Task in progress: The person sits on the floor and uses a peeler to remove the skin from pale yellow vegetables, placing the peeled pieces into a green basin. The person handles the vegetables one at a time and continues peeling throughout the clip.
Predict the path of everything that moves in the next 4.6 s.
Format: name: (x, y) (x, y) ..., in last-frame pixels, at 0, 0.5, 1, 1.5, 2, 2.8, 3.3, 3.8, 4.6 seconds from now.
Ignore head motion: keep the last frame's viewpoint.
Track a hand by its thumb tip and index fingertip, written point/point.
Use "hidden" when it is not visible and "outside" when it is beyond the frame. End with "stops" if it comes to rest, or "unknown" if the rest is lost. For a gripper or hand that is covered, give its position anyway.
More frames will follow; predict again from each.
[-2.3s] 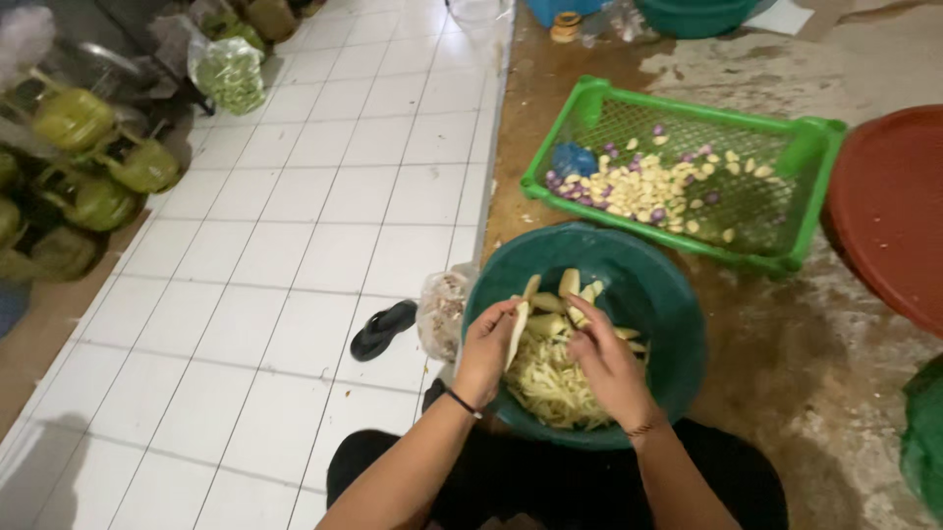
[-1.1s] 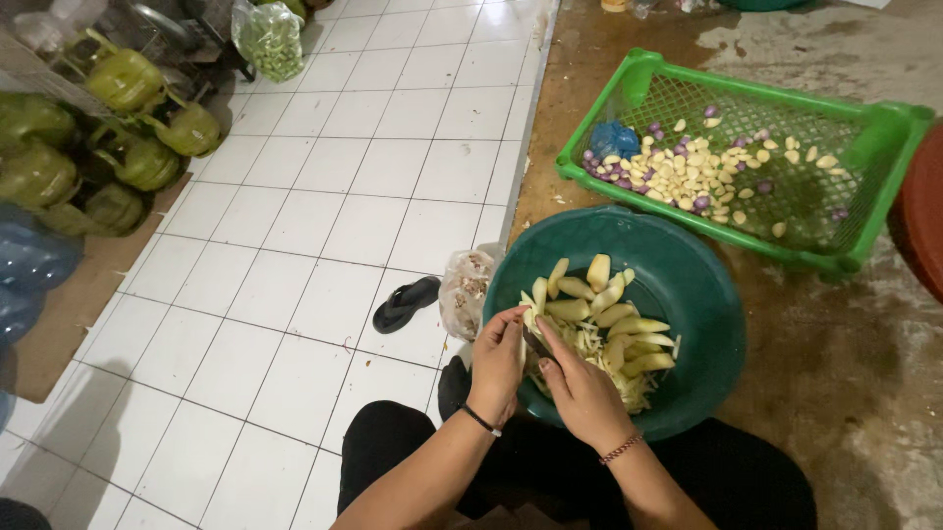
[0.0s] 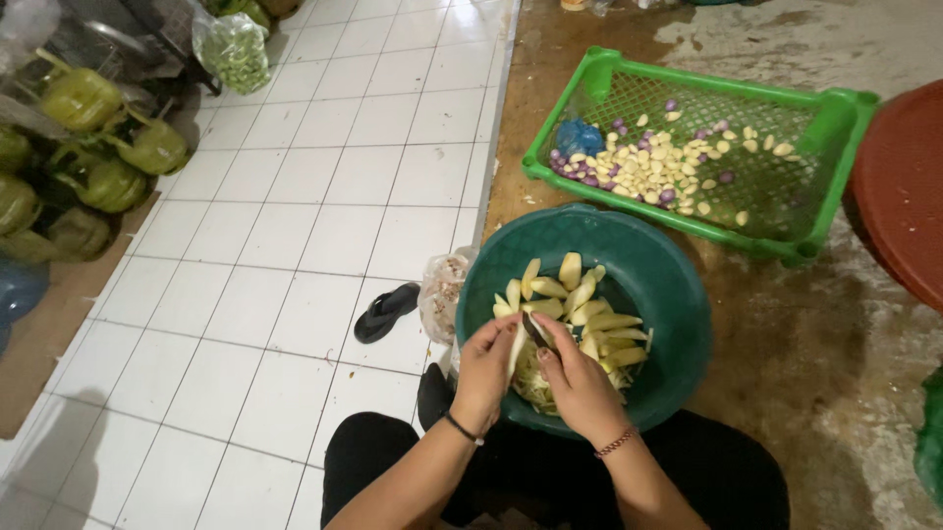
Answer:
small knife with black and yellow handle: (535, 333) (532, 365) (554, 367) (565, 359) (577, 342) (574, 359) (584, 354) (586, 349) (587, 372)
pale yellow vegetable piece: (517, 343) (512, 337) (539, 340) (548, 350) (558, 363) (558, 343) (572, 367) (565, 364) (571, 344)
left hand: (509, 329)/(524, 322) (503, 320)/(517, 308) (530, 333)/(543, 323) (540, 335)/(556, 324) (555, 342)/(569, 337) (548, 328)/(564, 316) (565, 342)/(581, 338) (561, 336)/(576, 332) (560, 331)/(575, 329)
right hand: (543, 354)/(536, 316) (541, 387)/(535, 331) (562, 385)/(554, 334) (569, 376)/(564, 327) (585, 364)/(575, 321) (581, 380)/(572, 332) (591, 375)/(584, 327) (597, 368)/(586, 329) (600, 395)/(587, 342)

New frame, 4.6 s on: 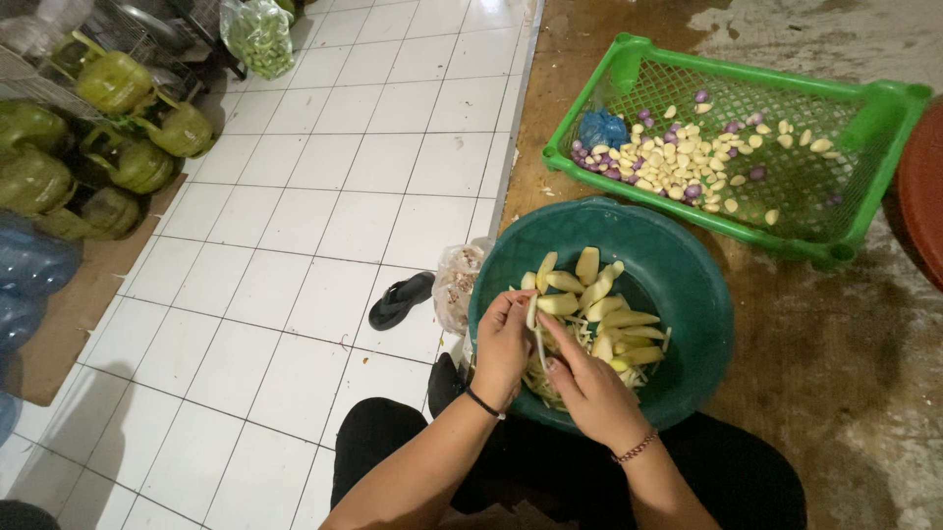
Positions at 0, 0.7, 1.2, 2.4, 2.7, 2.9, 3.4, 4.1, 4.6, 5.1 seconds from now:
small knife with black and yellow handle: (541, 342) (551, 330) (562, 319) (565, 348) (566, 345) (567, 340) (569, 332) (605, 345) (590, 359) (612, 357)
pale yellow vegetable piece: (532, 315) (545, 324) (551, 342) (557, 331) (561, 334) (562, 336) (565, 333) (575, 341) (581, 335) (598, 352)
left hand: (522, 301)/(538, 300) (532, 310)/(548, 299) (547, 321)/(564, 317) (545, 317)/(564, 304) (546, 320)/(568, 307) (547, 320)/(570, 309) (552, 315)/(573, 308) (567, 317)/(584, 309) (571, 310)/(586, 303) (586, 325)/(604, 318)
right hand: (551, 366)/(544, 312) (558, 351)/(555, 301) (574, 342)/(567, 297) (575, 369)/(569, 319) (576, 368)/(573, 316) (577, 364)/(574, 312) (579, 356)/(576, 306) (612, 366)/(604, 318) (611, 383)/(602, 330) (622, 378)/(616, 324)

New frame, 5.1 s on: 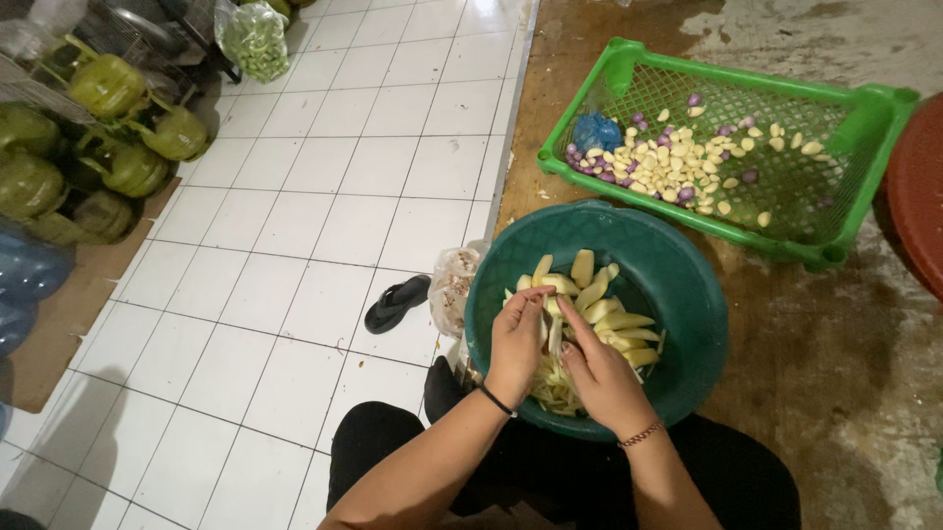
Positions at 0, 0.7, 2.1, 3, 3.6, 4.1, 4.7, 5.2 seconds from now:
small knife with black and yellow handle: (558, 330) (548, 345) (560, 361) (557, 368) (570, 361) (547, 381) (552, 379) (554, 372)
pale yellow vegetable piece: (548, 327) (544, 324) (551, 336) (553, 343) (564, 366) (540, 362) (548, 371) (550, 366)
left hand: (536, 300)/(554, 294) (531, 310)/(550, 297) (537, 317)/(552, 299) (541, 327)/(559, 311) (551, 347)/(575, 343) (523, 333)/(538, 316) (532, 344)/(551, 331) (536, 352)/(549, 330)
right hand: (567, 351)/(563, 298) (563, 366)/(557, 315) (574, 386)/(573, 328) (573, 394)/(566, 338) (580, 387)/(573, 335) (563, 411)/(550, 353) (566, 406)/(556, 352) (569, 396)/(561, 344)

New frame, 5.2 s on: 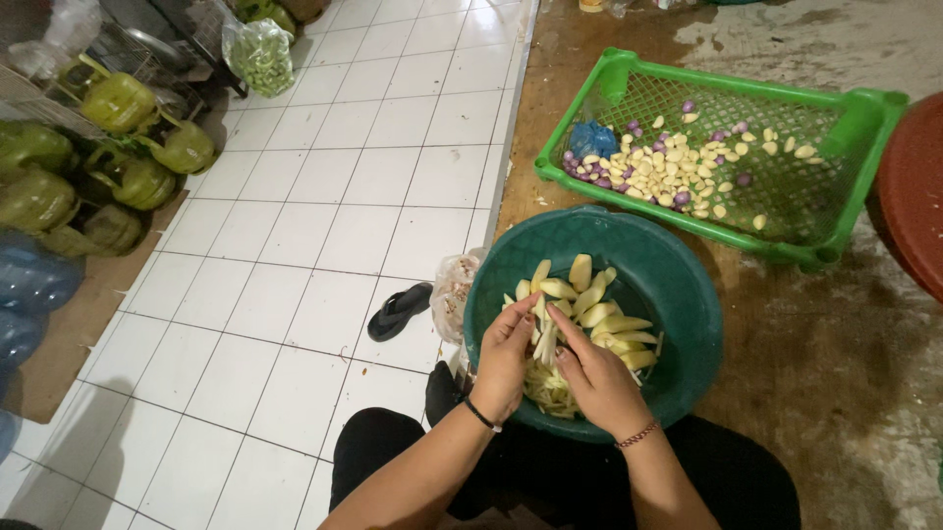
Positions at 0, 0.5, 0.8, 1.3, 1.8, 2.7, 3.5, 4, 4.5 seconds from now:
left hand: (531, 317)/(542, 298) (545, 332)/(560, 312) (514, 302)/(521, 278) (523, 307)/(529, 284) (527, 318)/(537, 301) (527, 305)/(530, 284) (536, 309)/(544, 292) (535, 316)/(546, 299) (536, 317)/(554, 302)

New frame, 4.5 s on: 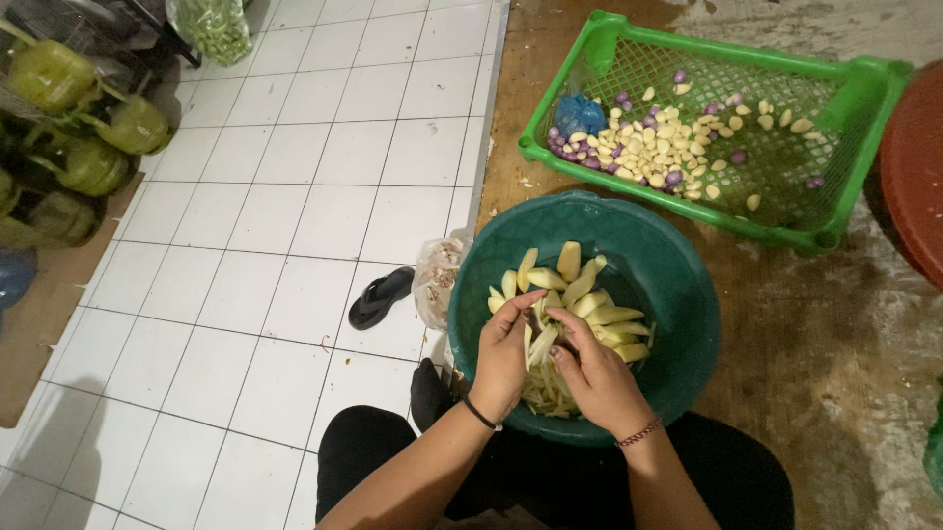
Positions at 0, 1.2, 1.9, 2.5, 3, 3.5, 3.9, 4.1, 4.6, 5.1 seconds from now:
small knife with black and yellow handle: (541, 324) (540, 310) (575, 345) (575, 336) (621, 336) (617, 339) (593, 350) (537, 329) (414, 410) (273, 473)
pale yellow vegetable wedge: (497, 300) (497, 300) (497, 300) (494, 287) (492, 276) (488, 285) (505, 288) (503, 314) (328, 375) (245, 417)
left hand: (526, 313)/(545, 297) (536, 307)/(555, 301) (500, 344)/(516, 321) (494, 321)/(490, 294) (500, 281)/(495, 263) (497, 277)/(497, 259) (500, 290)/(498, 274) (500, 314)/(503, 307) (305, 297)/(333, 338) (228, 353)/(258, 378)
right hand: (558, 350)/(552, 312) (558, 335)/(554, 304) (577, 323)/(563, 330) (578, 306)/(555, 318) (648, 286)/(607, 288) (644, 290)/(598, 291) (569, 317)/(561, 289) (517, 336)/(527, 305) (419, 429)/(408, 378) (283, 500)/(264, 433)

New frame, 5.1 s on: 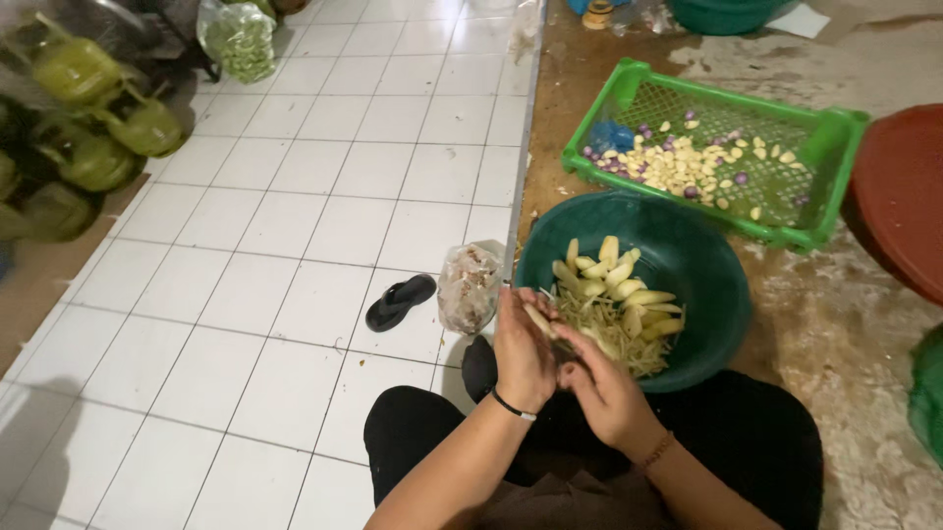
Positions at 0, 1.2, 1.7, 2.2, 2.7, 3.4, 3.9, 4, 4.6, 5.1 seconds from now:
small knife with black and yellow handle: (566, 353) (559, 353) (515, 335) (536, 316) (509, 344) (512, 327) (501, 343) (503, 345) (511, 328) (494, 342)
pale yellow vegetable wedge: (539, 321) (498, 321) (510, 311) (515, 327) (497, 320) (506, 340) (493, 317) (495, 316) (502, 340) (487, 316)
left hand: (502, 288)/(529, 304) (496, 299)/(510, 301) (502, 304)/(513, 300) (515, 312)/(525, 313) (493, 305)/(504, 304) (507, 322)/(517, 324) (491, 301)/(502, 301) (490, 301)/(503, 302) (502, 317)/(512, 321) (485, 298)/(499, 297)
right hand: (572, 371)/(560, 328) (567, 373)/(562, 335) (523, 356)/(521, 313) (542, 335)/(536, 301) (516, 363)/(515, 320) (521, 345)/(512, 306) (513, 365)/(511, 319) (513, 366)/(513, 321) (522, 348)/(515, 306) (504, 362)/(495, 320)

